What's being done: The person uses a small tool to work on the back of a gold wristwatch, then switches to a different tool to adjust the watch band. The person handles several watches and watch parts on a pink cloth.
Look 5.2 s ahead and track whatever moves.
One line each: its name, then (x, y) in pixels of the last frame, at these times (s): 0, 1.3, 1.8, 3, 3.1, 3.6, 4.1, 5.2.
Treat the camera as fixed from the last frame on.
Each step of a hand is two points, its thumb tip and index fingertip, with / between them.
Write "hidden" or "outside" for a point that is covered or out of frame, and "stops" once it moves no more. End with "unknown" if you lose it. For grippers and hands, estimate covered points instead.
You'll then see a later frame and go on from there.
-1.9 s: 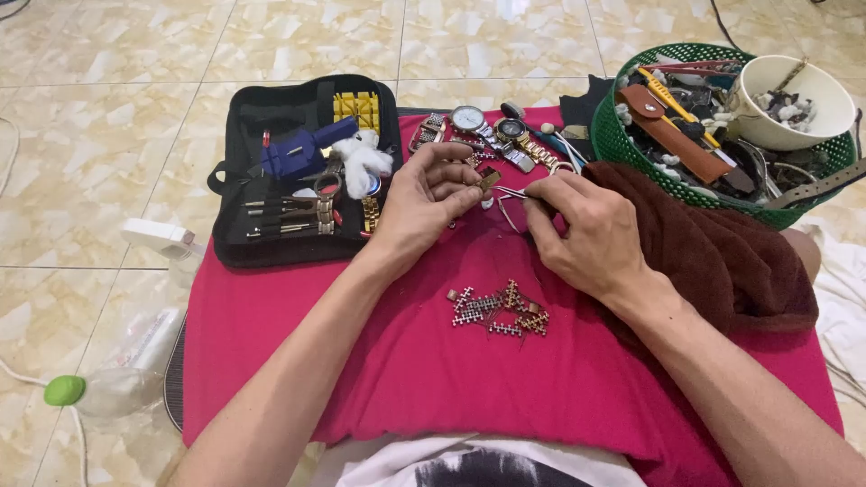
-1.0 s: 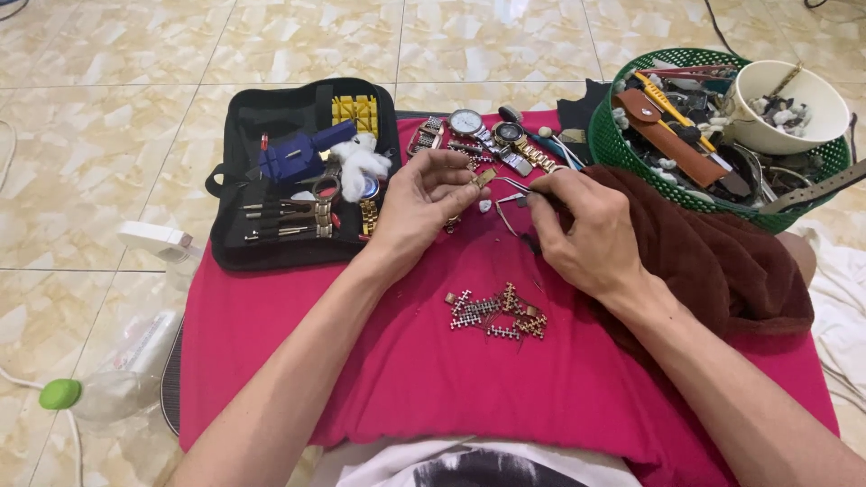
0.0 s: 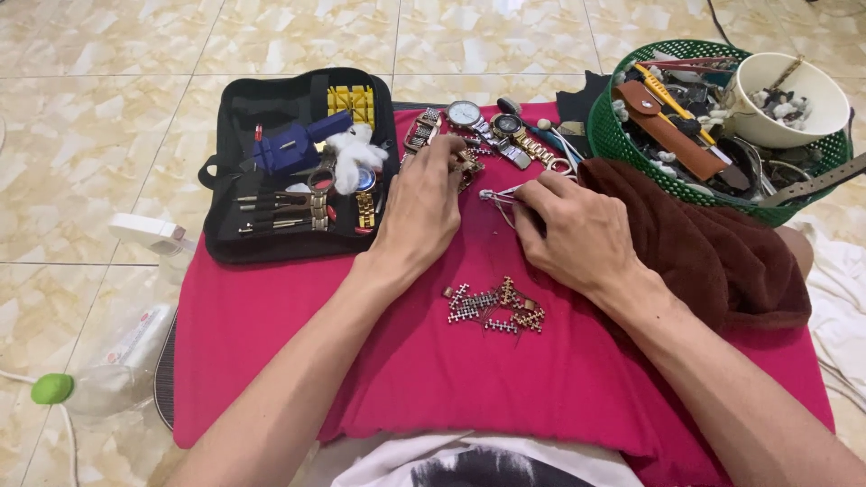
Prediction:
gold wristwatch with white dial: (467, 165) (473, 187) (471, 183) (472, 171) (473, 169) (477, 174) stops
metal tweezers: (510, 198) (506, 191) (497, 208) (497, 200) (495, 195) (493, 200) (494, 198) (493, 209)
left hand: (455, 175)/(463, 148) (473, 192)/(488, 154) (469, 197)/(485, 147) (464, 165)/(462, 181) (462, 170)/(459, 177) (456, 188)/(472, 146) (457, 179)/(476, 147) (467, 201)/(497, 152)

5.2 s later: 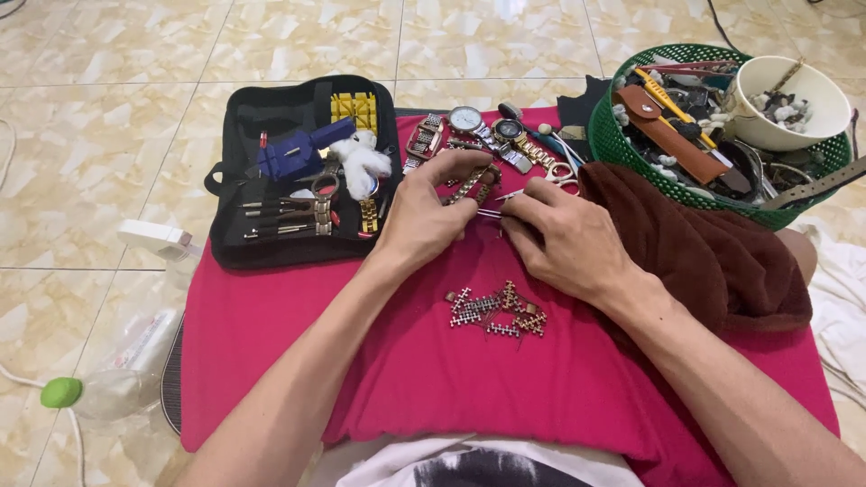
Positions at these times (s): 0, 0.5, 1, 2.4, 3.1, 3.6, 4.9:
metal tweezers: (494, 214) (513, 197) (512, 197) (526, 184) (506, 189) (513, 180) (496, 198)
small white cotton wad: hidden (502, 195) (502, 196) (502, 175) (483, 182) (493, 168) (476, 191)
left hand: (468, 206)/(498, 157) (469, 207)/(500, 156) (466, 204)/(497, 158) (480, 205)/(464, 187) (479, 204)/(465, 193) stops
right hand: (507, 221)/(505, 211) (516, 204)/(518, 198) (518, 203)/(518, 198) (533, 189)/(531, 189) (512, 195)/(512, 190) (522, 189)/(520, 183) (510, 207)/(505, 195)

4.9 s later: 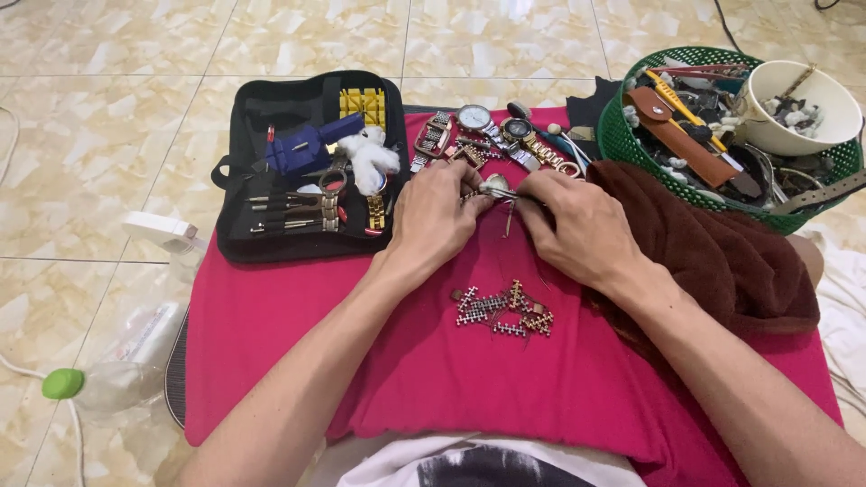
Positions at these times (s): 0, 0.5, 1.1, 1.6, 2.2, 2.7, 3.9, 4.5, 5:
gold wristwatch with white dial: (492, 185) (473, 159) (558, 173) (561, 173) (558, 181) (554, 178) (547, 187) (524, 173) (506, 160)
metal tweezers: (507, 195) (563, 227) stops
brown towel: (713, 254) (724, 266) (734, 276) (736, 273) (738, 270) (744, 271) (741, 271) (742, 269) (725, 267)
small white cotton wad: (484, 188) (497, 212) stops
left hand: (487, 200)/(479, 190) (476, 176)/(463, 169) (553, 189)/(555, 171) (550, 199)/(562, 184) (548, 200)/(558, 189) (546, 198)/(556, 183) (555, 202)/(563, 191) (557, 208)/(561, 196) (500, 172)/(502, 164)
right hand: (518, 205)/(514, 193) (579, 175)/(588, 155) (577, 173)/(577, 165) (568, 176)/(574, 169) (575, 167)/(579, 164) (562, 182)/(559, 157) (560, 176)/(558, 169) (556, 178)/(554, 166) (576, 197)/(560, 173)

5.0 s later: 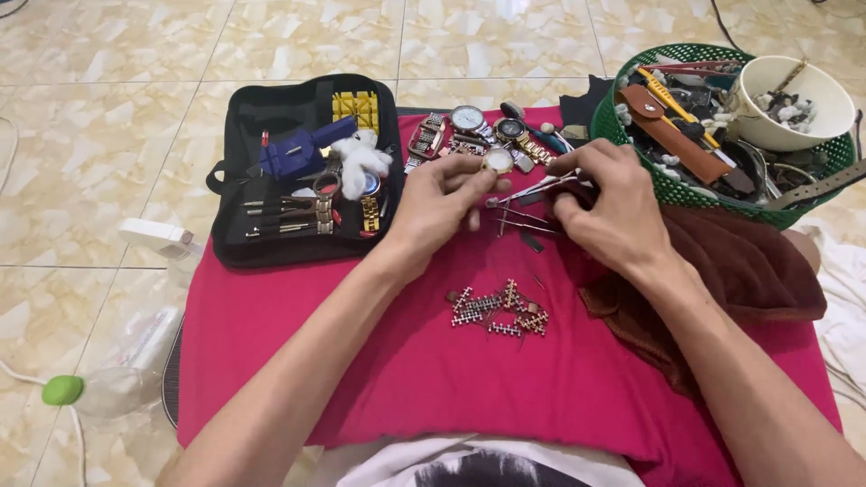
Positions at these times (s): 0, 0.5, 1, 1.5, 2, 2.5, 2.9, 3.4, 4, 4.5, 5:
gold wristwatch with white dial: (498, 161) (469, 153) (465, 152) (489, 173) (493, 178) (493, 179) (496, 180) (493, 183) (493, 180) (493, 180) (499, 187)
metal tweezers: (528, 221) (508, 207) (506, 203) (516, 172) (514, 176) (511, 184) stops
small white cotton wad: (491, 203) (491, 196) (494, 183) (497, 168) (498, 173) (495, 173) stops
left hand: (492, 173)/(495, 165) (472, 166)/(471, 157) (466, 165)/(468, 156) (486, 184)/(491, 176) (485, 191)/(496, 179) (488, 193)/(497, 180) (489, 196)/(500, 185) (488, 187)/(499, 183) (489, 181)/(497, 179) (488, 189)/(498, 182) (494, 201)/(494, 188)
right hand: (569, 197)/(553, 173) (529, 211)/(529, 204) (513, 207)/(525, 203) (530, 179)/(534, 174) (523, 182)/(529, 178) (514, 193)/(517, 188) (516, 185)/(519, 183) (517, 187)/(515, 180) (519, 184)/(518, 176) (519, 188)/(519, 182) (519, 189)/(523, 185)

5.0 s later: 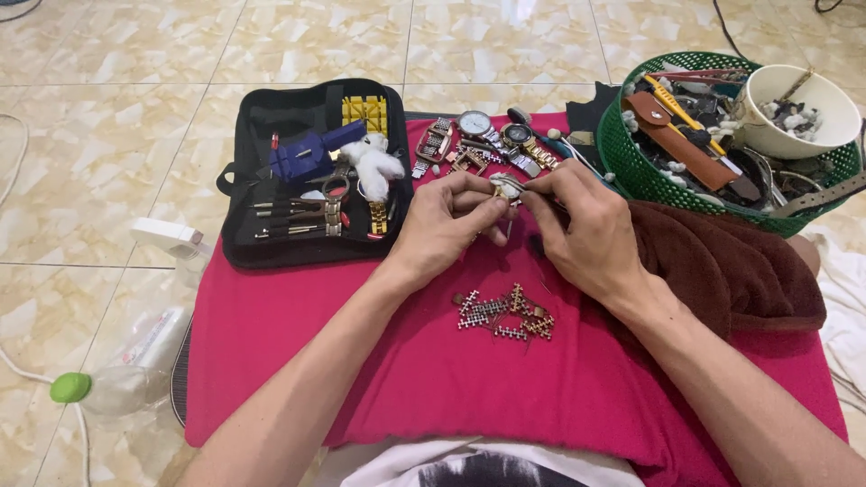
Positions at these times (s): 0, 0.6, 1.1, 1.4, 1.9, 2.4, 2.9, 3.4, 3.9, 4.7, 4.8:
gold wristwatch with white dial: (506, 191) (501, 176) (495, 174) (492, 173) (491, 173) (503, 188) (499, 176) stops
metal tweezers: (520, 187) (534, 174) (520, 188) (527, 181) (527, 174) (519, 183) (529, 186) (520, 188) (522, 183) (527, 182) (529, 180)
small white cotton wad: (497, 179) (510, 166) (493, 173) (502, 169) (506, 166) (499, 175) hidden hidden hidden hidden hidden
left hand: (502, 205)/(501, 192) (494, 192)/(498, 181) (485, 184)/(493, 179) (483, 181)/(491, 178) (484, 179)/(491, 177) (501, 200)/(504, 189) (492, 189)/(496, 179) (490, 190)/(494, 180) (490, 188)/(495, 176) (493, 198)/(498, 183) (492, 199)/(497, 184)

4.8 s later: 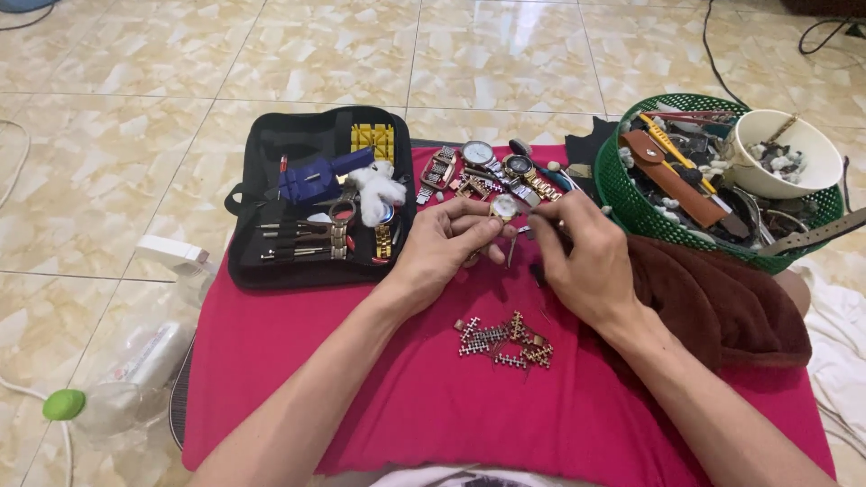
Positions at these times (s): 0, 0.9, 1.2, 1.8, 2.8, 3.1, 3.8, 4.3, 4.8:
gold wristwatch with white dial: (503, 207) (507, 212) (495, 205) (501, 212) (491, 195) (486, 205) (489, 212) stops
left hand: (495, 230)/(499, 215) (496, 231)/(503, 214) (491, 221)/(497, 203) (499, 222)/(502, 205) (491, 204)/(499, 191) (496, 210)/(501, 200) (505, 228)/(491, 201) (510, 238)/(500, 201) (507, 231)/(500, 199)

